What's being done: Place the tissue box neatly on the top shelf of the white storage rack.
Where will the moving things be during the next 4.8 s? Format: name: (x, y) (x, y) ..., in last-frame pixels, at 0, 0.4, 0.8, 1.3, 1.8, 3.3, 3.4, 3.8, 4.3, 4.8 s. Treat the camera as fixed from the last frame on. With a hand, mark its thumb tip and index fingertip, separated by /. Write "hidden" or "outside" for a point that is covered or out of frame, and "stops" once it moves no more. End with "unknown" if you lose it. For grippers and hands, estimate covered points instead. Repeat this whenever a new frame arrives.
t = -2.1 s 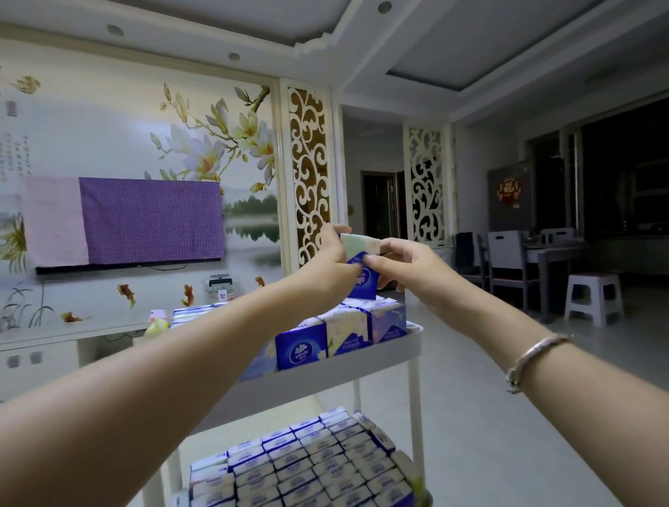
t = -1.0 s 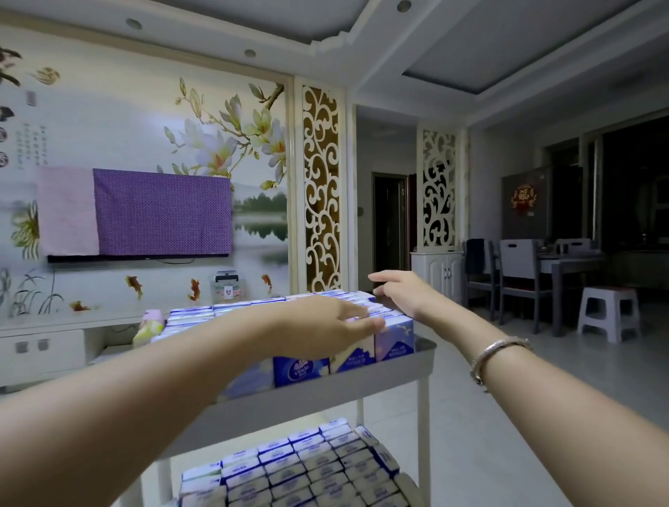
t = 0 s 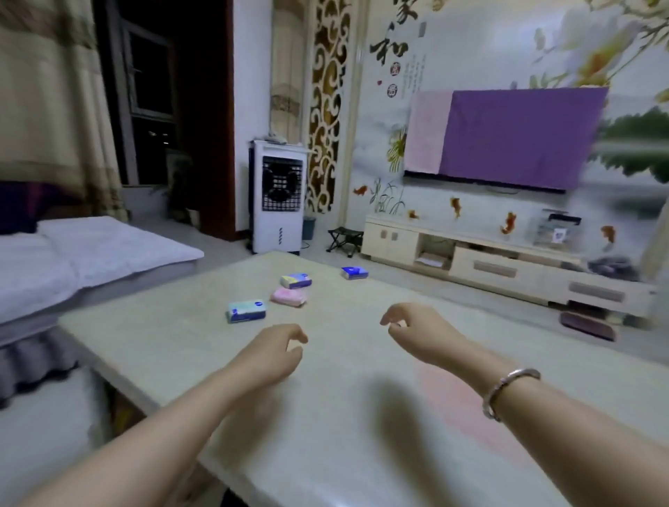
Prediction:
green and blue tissue pack: (247, 310) (255, 307) (259, 294) (286, 295) outside outside outside hidden hidden hidden
pink tissue pack: (289, 297) (289, 297) (288, 295) (362, 277) outside outside outside stops
left hand: (297, 347)/(307, 339) (268, 312)/(252, 286) (269, 294)/(253, 282) (294, 292)/(292, 275) outside outside outside unknown
right hand: (398, 324)/(383, 323) (337, 328)/(328, 319) (296, 298)/(298, 279) (368, 284)/(370, 268) outside outside outside unknown

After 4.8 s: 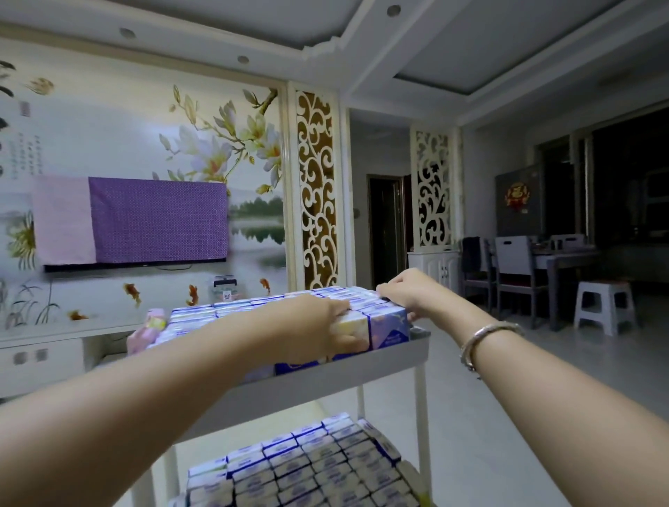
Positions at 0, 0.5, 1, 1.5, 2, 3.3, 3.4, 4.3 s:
left hand: (364, 341)/(349, 316) (295, 359)/(271, 340) outside outside outside outside outside outside
right hand: (375, 289)/(383, 305) (340, 266)/(342, 271) outside outside outside outside outside outside

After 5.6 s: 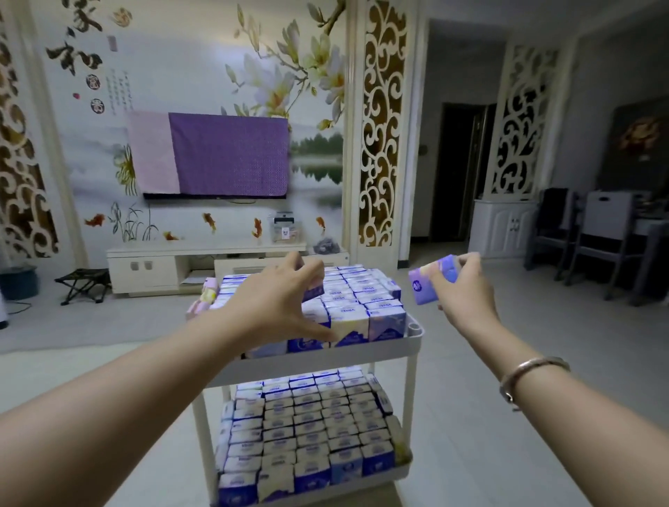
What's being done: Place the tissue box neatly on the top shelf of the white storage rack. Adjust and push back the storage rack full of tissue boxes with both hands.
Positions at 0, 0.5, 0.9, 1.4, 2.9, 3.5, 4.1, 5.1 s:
dark blue tissue pack: (435, 278) (408, 290) (400, 294) (404, 304) hidden hidden hidden hidden
light blue and yellow tissue pack: (311, 287) (329, 298) (358, 298) (357, 300) (239, 485) (231, 489) (241, 490) (241, 490)
white two-tier storage rack: (308, 382) (308, 382) (308, 382) (308, 382) (308, 382) (308, 382) (338, 346) (305, 316)
left hand: (337, 338)/(317, 286) (360, 335)/(333, 297) (383, 328)/(358, 295) (382, 333)/(359, 296) (228, 488)/(206, 488) (231, 504)/(210, 495) outside/(218, 489) (248, 416)/(228, 402)
right hand: (432, 264)/(448, 267) (401, 281)/(411, 272) (395, 273)/(406, 279) (393, 295)/(405, 301) (253, 481)/(243, 461) (243, 504)/(236, 487) (341, 493)/(379, 445) (320, 403)/(361, 381)

